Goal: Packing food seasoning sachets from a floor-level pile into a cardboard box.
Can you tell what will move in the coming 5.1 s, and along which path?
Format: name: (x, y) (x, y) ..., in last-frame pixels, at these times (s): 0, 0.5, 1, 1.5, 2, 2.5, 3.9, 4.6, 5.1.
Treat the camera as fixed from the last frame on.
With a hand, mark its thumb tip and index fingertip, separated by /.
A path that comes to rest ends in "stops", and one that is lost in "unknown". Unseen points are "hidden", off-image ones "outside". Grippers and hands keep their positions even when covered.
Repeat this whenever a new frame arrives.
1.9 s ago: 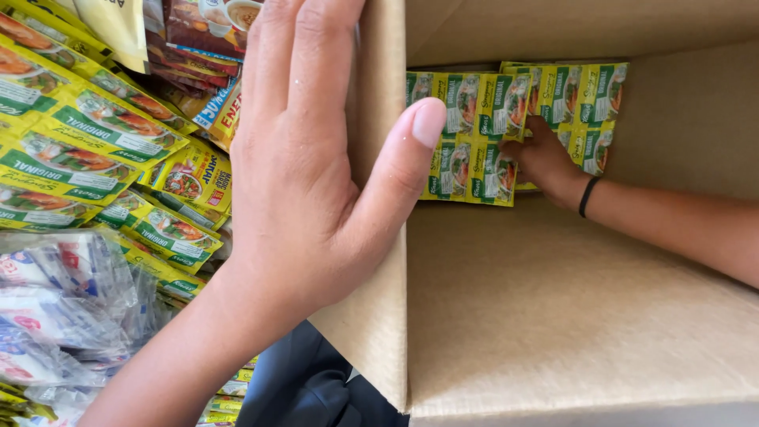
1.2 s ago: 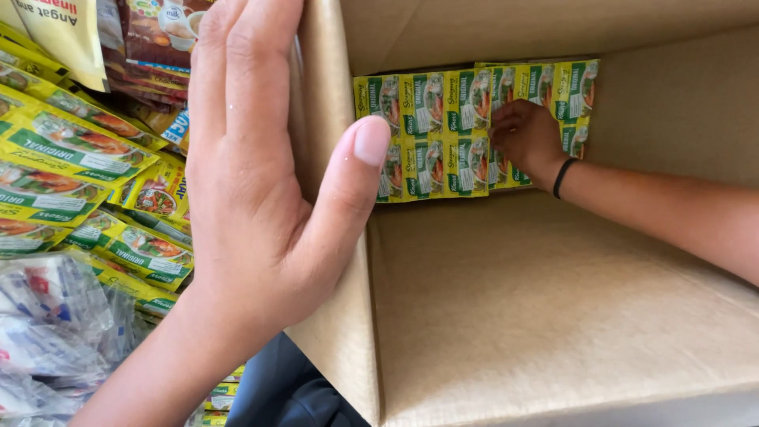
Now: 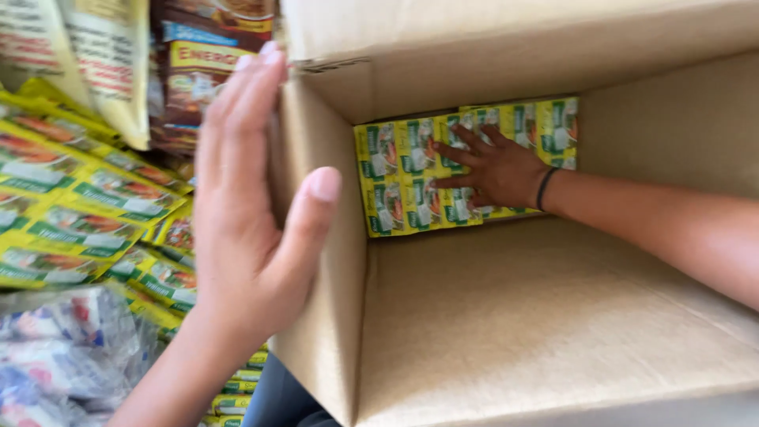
yellow-green Knorr sachet stack: (417, 174) (441, 188) (436, 208) (425, 195) (396, 188) (376, 178) (356, 188) (378, 191) (369, 194)
open brown cardboard box: (510, 213) (540, 223) (540, 244) (524, 231) (489, 219) (436, 204) (424, 221) (423, 226) (434, 224)
left hand: (327, 174)/(265, 76) (305, 182)/(251, 85) (309, 181)/(254, 89) (306, 178)/(246, 82) (306, 179)/(244, 82) (297, 169)/(238, 72) (309, 186)/(247, 87) (306, 184)/(247, 88) (306, 177)/(249, 85)
right hand: (471, 208)/(432, 185) (487, 204)/(450, 194) (483, 190)/(455, 178) (494, 138)/(481, 116) (432, 176)/(412, 131) (421, 180)/(406, 129) (410, 182)/(394, 130) (415, 185)/(407, 128) (428, 183)/(415, 148)

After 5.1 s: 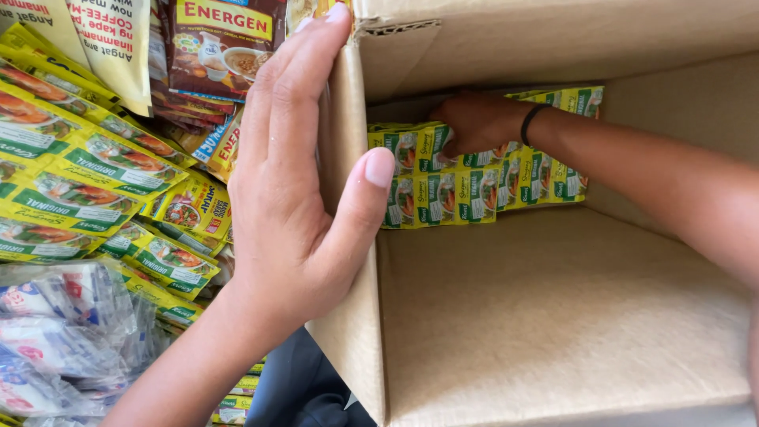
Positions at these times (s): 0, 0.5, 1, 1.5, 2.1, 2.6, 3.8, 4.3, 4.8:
yellow-green Knorr sachet stack: (434, 174) (455, 154) (460, 151) (473, 111) (470, 111) (479, 116) (407, 166) (450, 144) (478, 135)
open brown cardboard box: (528, 208) (540, 212) (539, 206) (544, 204) (536, 204) (539, 201) (496, 194) (564, 181) (601, 163)
left hand: (375, 153)/(320, 42) (376, 150)/(325, 44) (382, 139)/(334, 35) (380, 143)/(331, 37) (377, 139)/(330, 42) (371, 144)/(330, 40) (380, 146)/(327, 37) (385, 136)/(329, 27) (393, 138)/(344, 20)
right hand: (444, 167)/(429, 130) (468, 156)/(440, 124) (459, 160)/(430, 132) (463, 141)/(446, 102) (434, 149)/(437, 102) (434, 146)/(440, 101) (415, 166)/(397, 116) (496, 150)/(498, 149) (482, 159)/(496, 150)

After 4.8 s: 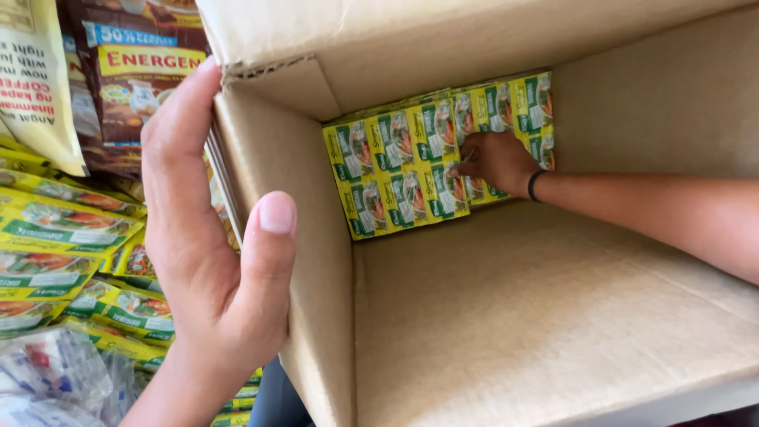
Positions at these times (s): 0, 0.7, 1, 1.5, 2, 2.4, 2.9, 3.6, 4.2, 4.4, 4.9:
yellow-green Knorr sachet stack: (397, 167) (389, 179) (397, 181) (393, 173) (386, 184) (404, 199) stops
yellow-green Knorr sachet stack: (503, 133) (503, 133) (503, 133) (504, 147) (501, 150) (500, 167) (509, 171) stops
open brown cardboard box: (486, 202) (482, 218) (492, 216) (487, 208) (457, 232) (405, 291) (315, 338) (509, 130) (567, 130) (565, 139) (576, 157)
left hand: (274, 200)/(206, 91) (271, 202)/(192, 101) (268, 203)/(193, 104) (266, 200)/(192, 93) (258, 206)/(183, 103) (234, 227)/(143, 135) (250, 297)/(109, 199) (372, 379)/(377, 360) (368, 395)/(365, 369) (349, 378)/(362, 359) (356, 378)/(372, 362)
right hand: (455, 166)/(469, 155) (451, 128)/(444, 110) (444, 131)/(443, 94) (502, 117)/(502, 96) (467, 196)/(488, 203) (471, 196)/(484, 193) unknown

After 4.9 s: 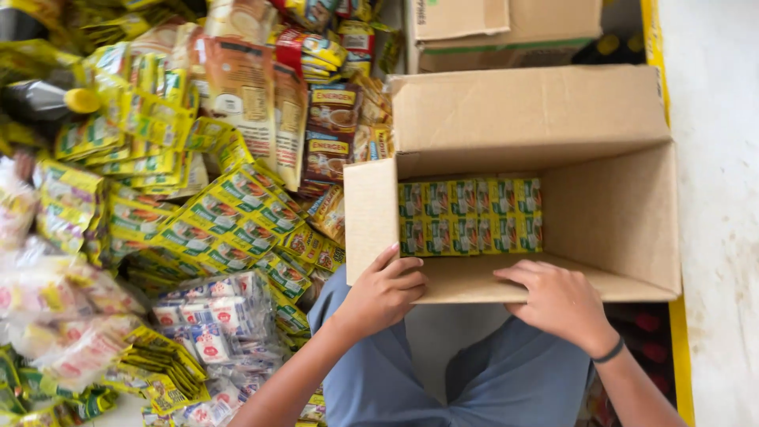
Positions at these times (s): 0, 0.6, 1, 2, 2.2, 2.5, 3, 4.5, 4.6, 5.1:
yellow-green Knorr sachet stack: (231, 222) (231, 222) (231, 222) (234, 252) (218, 255) (238, 174) (397, 73) (486, 108) (515, 119) (556, 177)
open brown cardboard box: (524, 199) (486, 194) (490, 191) (490, 191) (490, 191) (490, 191) (490, 191) (490, 191) (490, 191) (506, 198)
left hand: (411, 300)/(420, 292) (401, 324)/(416, 293) (374, 331)/(382, 298) (198, 292)/(175, 283) (185, 310)/(159, 304) (175, 260)/(141, 236) (328, 99)/(323, 68) (428, 109)/(422, 86) (429, 112)/(413, 88) (379, 120)/(384, 85)
right hand: (508, 304)/(494, 273) (519, 315)/(498, 271) (546, 302)/(533, 254) (230, 245)/(204, 224) (222, 248)/(198, 223) (258, 198)/(228, 140) (463, 83)/(445, 36) (550, 116)/(552, 90) (576, 124)/(573, 94) (581, 184)/(577, 161)

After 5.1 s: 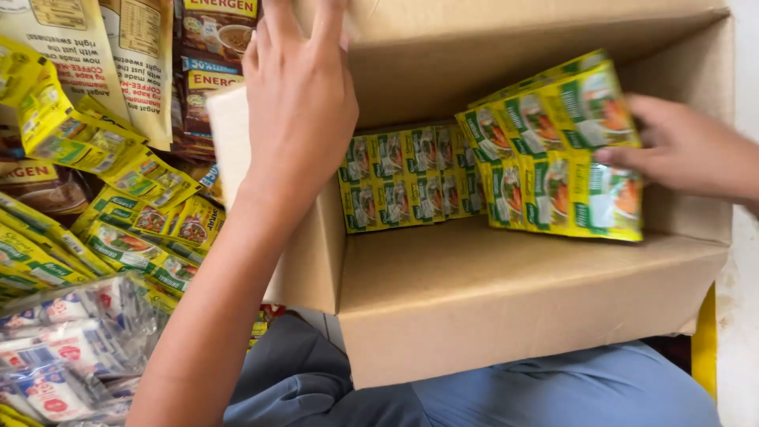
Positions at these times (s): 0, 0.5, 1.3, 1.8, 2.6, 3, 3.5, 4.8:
yellow-green Knorr sachet stack: (555, 152) (486, 150) (478, 158) (479, 158) (474, 149) (471, 149) (474, 151) (457, 201)
open brown cardboard box: (504, 178) (479, 169) (471, 173) (484, 173) (483, 168) (481, 174) (486, 171) (437, 116)
left hand: (327, 57)/outside (309, 44)/outside (305, 56)/(304, 5) (308, 54)/(313, 8) (303, 55)/outside (301, 50)/(296, 9) (298, 71)/(296, 5) (285, 242)/(239, 208)
right hand: (598, 158)/(590, 128) (512, 151)/(507, 131) (518, 164)/(523, 137) (508, 166)/(516, 157) (455, 188)/(425, 163) (466, 188)/(442, 129) (461, 190)/(424, 165) (460, 303)/(422, 253)

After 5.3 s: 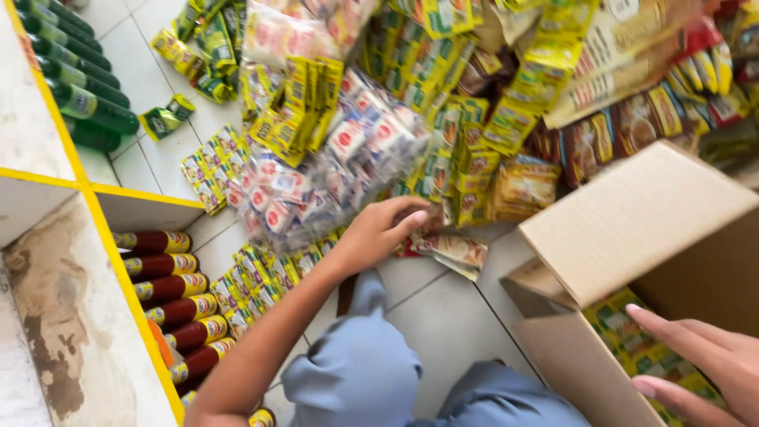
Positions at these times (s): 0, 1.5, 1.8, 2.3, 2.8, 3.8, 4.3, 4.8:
yellow-green Knorr sachet stack: (417, 65) (388, 57) (395, 60) (411, 70) (446, 31) (409, 61) (438, 91) (455, 101)
left hand: (422, 217)/(425, 206) (359, 52)/(360, 35) (358, 46)/(358, 30) (379, 54)/(384, 33) (393, 12)/outside (344, 18)/(372, 28) (380, 45)/(425, 31) (433, 58)/(479, 46)
right hand: (639, 382)/(630, 304) (381, 76)/(389, 74) (394, 87)/(406, 98) (418, 103)/(424, 94) (449, 75)/(471, 50) (453, 15)/(457, 28) (466, 43)/(491, 26) (509, 38)/outside

